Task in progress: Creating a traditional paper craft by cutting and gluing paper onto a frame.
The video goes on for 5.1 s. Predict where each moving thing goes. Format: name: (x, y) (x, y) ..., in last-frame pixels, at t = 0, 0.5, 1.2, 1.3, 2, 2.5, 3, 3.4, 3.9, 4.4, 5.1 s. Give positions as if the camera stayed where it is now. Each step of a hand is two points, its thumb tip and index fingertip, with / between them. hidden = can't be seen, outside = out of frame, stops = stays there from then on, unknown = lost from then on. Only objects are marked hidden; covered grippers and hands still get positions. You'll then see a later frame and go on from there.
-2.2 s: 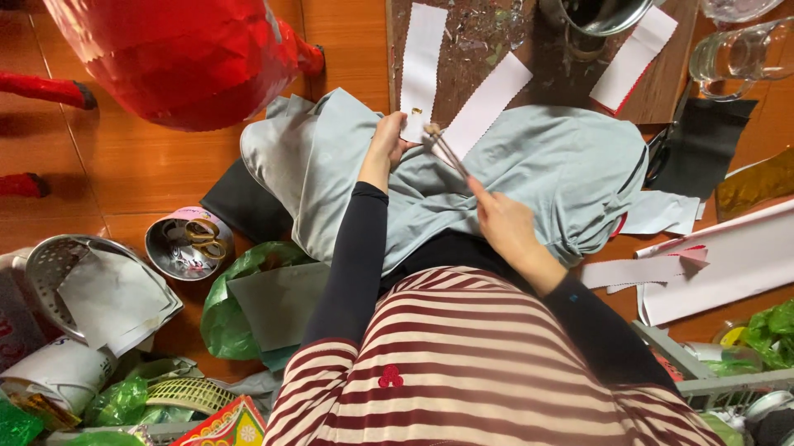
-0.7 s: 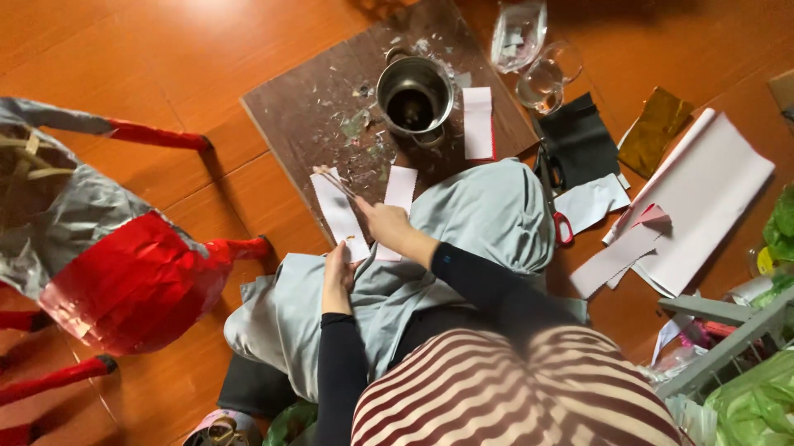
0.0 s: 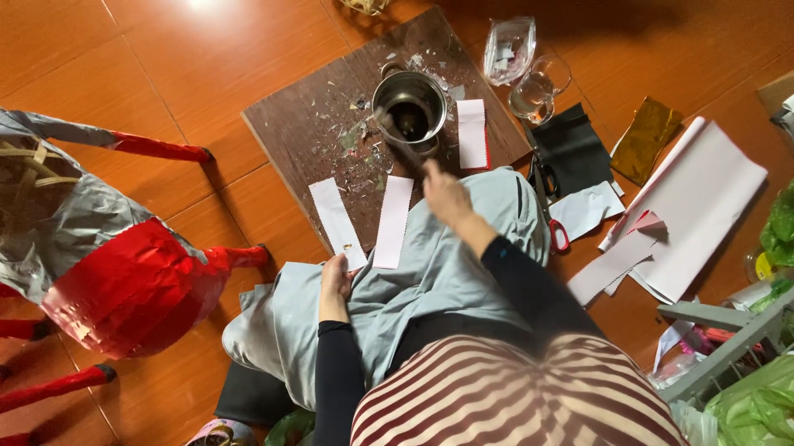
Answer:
wooden glue brush: (402, 144) (410, 123) (421, 133) stops
red and white paper strip: (336, 223) (335, 223) (345, 227) (345, 228) (336, 233) (338, 233) (339, 231) (342, 233) (329, 233) (204, 288) (100, 274)
left hand: (343, 250)/(350, 247) (339, 245)/(351, 239) (346, 252)/(354, 247) (346, 254)/(353, 249) (339, 255)/(351, 247) (341, 255)/(353, 247) (341, 255)/(352, 248) (330, 253)/(345, 249) (317, 239)/(313, 234) (137, 361)/(127, 363) outside/(39, 330)
right hand: (427, 180)/(426, 167) (423, 147)/(409, 122) (367, 262)/(362, 259) (369, 263)/(360, 257) (372, 142)/(377, 127) (397, 161)/(401, 135) (373, 264)/(361, 262) (364, 258)/(359, 252) (340, 235)/(322, 207) (237, 210)/(226, 211) (170, 216)/(180, 229)

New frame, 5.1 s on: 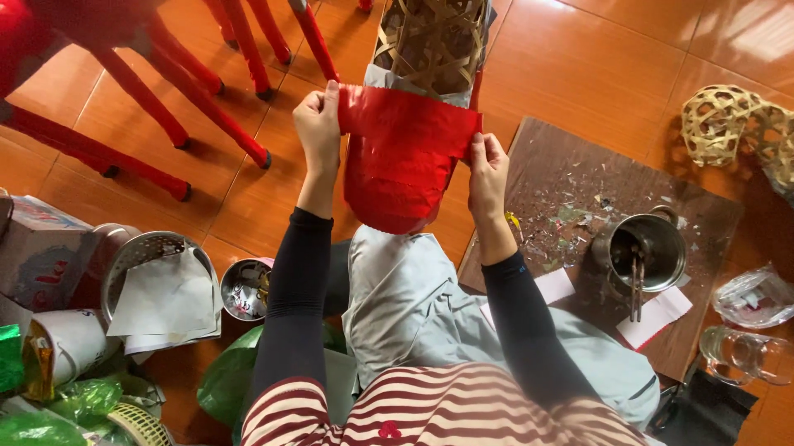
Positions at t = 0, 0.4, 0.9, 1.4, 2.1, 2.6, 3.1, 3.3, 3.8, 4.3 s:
wooden glue brush: (636, 282) (636, 282) (636, 282) (636, 282) (636, 282) (633, 257) (644, 247) (652, 263) (591, 283) (572, 234)
red and white paper strip: (409, 118) (408, 117) (408, 110) (401, 107) (416, 93) stops
red and white paper strip: (548, 289) (548, 289) (548, 289) (548, 289) (548, 289) (548, 289) (546, 276) (521, 271) (516, 244) (516, 237)
left hand: (329, 79)/(338, 103) (350, 91)/(353, 113) (342, 85)/(362, 87) (318, 113)/(340, 97) (342, 205)/(352, 223) (508, 289)/(495, 270) (497, 273)/(497, 267) (489, 263)/(489, 261) (484, 259)/(491, 251) (484, 259)/(492, 249)
right hand: (479, 134)/(468, 146) (463, 135)/(455, 138) (470, 127)/(455, 109) (454, 132)/(460, 102) (594, 237)/(620, 231) (639, 284)/(642, 278) (647, 265)/(649, 262) (660, 291)/(656, 286) (580, 318)/(572, 305) (550, 267)/(552, 259)

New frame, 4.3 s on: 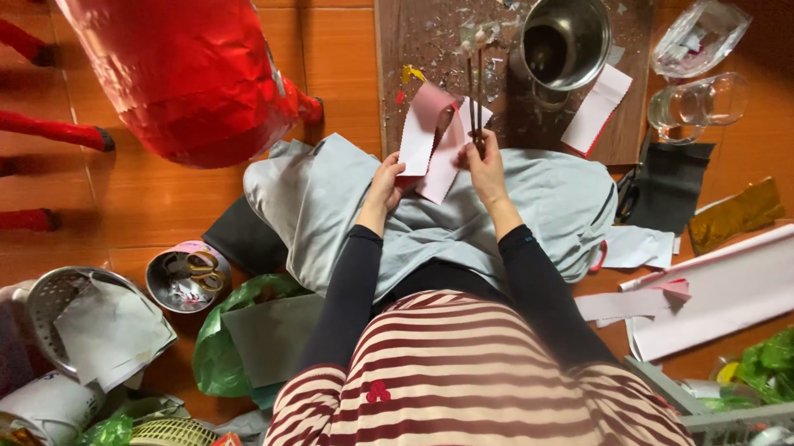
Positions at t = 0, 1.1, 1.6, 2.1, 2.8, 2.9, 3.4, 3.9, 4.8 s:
wooden glue brush: (475, 99) (423, 110) (427, 195) (430, 199) (442, 114) (427, 140) (432, 144) (578, 86) (559, 92)
red and white paper strip: (422, 128) (412, 129) (410, 123) (415, 122) (416, 130) (416, 130) (425, 127) (438, 125) (280, 105)
left hand: (404, 165)/(409, 150) (405, 167)/(409, 158) (399, 159)/(409, 159) (403, 158)/(410, 159) (406, 167)/(414, 167) (407, 167)/(415, 167) (416, 181)/(411, 161) (413, 164)/(414, 159) (183, 143)/(181, 141)
right hand: (467, 146)/(467, 136) (455, 150)/(438, 122) (457, 236)/(445, 210) (462, 244)/(448, 215) (460, 166)/(454, 131) (454, 182)/(440, 153) (446, 187)/(440, 159) (568, 124)/(576, 98) (388, 29)/(368, 27)

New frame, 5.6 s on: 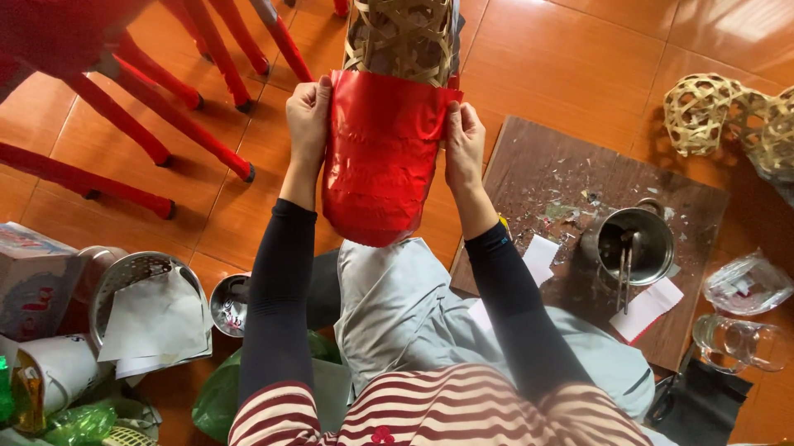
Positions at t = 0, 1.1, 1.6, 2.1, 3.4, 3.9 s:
red and white paper strip: (391, 98) (393, 90) (374, 97) (400, 89) stops
left hand: (322, 78)/(331, 99) (321, 84)/(330, 62) (295, 88)/(327, 79) (400, 178)/(414, 192) (474, 326)/(472, 323) (473, 322)/(471, 319)
right hand: (456, 104)/(442, 116) (458, 120)/(471, 86) (420, 129)/(425, 101) (494, 199)/(483, 182) outside outside

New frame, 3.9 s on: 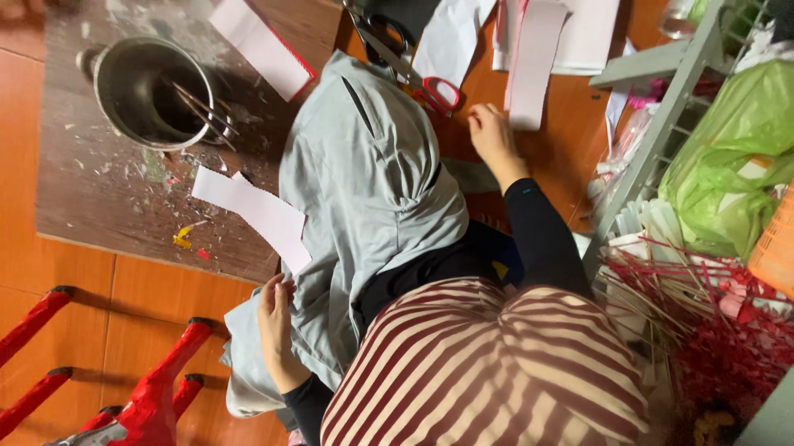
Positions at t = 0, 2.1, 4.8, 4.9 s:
left hand: (279, 283)/(283, 274) outside (385, 445)/outside (382, 445)/outside

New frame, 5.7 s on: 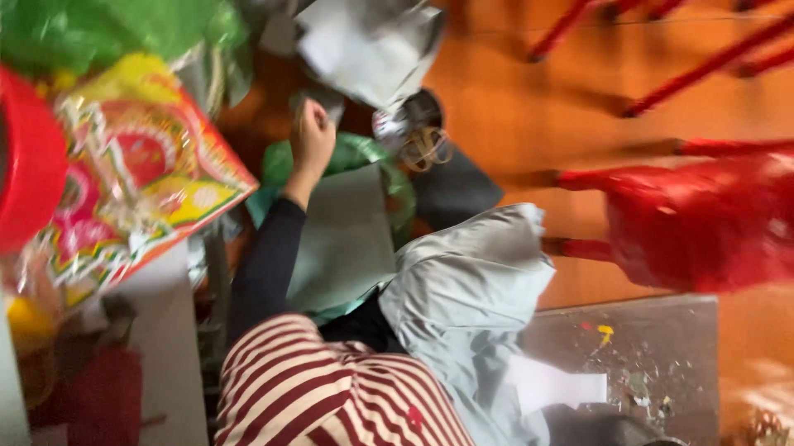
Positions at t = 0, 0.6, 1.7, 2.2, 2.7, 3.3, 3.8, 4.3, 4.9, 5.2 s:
gray paper piece: (318, 105) (571, 378) (544, 370) (555, 373) (556, 359) (545, 349) (538, 336) (637, 373) (643, 429) (639, 430)
red-handled scissors: hidden hidden hidden hidden hidden outside outside outside (564, 445) outside
left hand: (327, 122)/(326, 119) (569, 380)/(589, 361) (541, 327)/(540, 325) (558, 321)/(562, 318) (546, 326)/(557, 319) (539, 319)/(544, 319) (536, 310)/(537, 310) (623, 339)/(633, 340) (629, 374)/(624, 383) (622, 372)/(619, 382)

